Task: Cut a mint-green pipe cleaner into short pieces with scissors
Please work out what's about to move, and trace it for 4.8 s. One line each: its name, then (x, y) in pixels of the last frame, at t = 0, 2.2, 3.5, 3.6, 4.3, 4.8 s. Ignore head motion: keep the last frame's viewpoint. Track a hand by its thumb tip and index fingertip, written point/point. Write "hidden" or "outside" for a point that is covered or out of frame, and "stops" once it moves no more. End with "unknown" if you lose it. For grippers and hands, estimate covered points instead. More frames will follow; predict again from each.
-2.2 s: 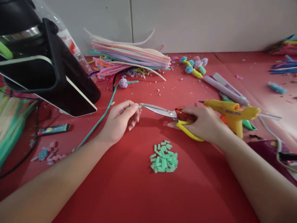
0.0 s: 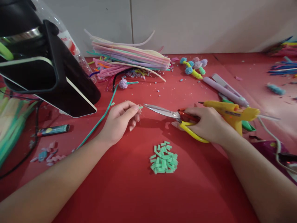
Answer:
left hand: (138, 107)/(138, 115) (137, 126)/(134, 128) (157, 145)/(157, 151) (158, 150)/(162, 156) (159, 151)/(163, 155) (159, 146)/(165, 151)

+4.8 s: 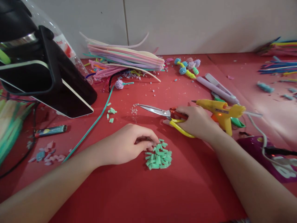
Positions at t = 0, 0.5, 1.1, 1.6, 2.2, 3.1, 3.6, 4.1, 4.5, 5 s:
scissors with yellow and red handles: (169, 114) (173, 108) (171, 110) (168, 114) stops
short mint-green pipe cleaner piece: (154, 147) (128, 104) (128, 108) (128, 104) (131, 108) stops
left hand: (152, 144)/(158, 149) (131, 97)/(128, 97) (131, 107)/(129, 106) (130, 105)/(132, 111) (130, 108)/(131, 114) stops

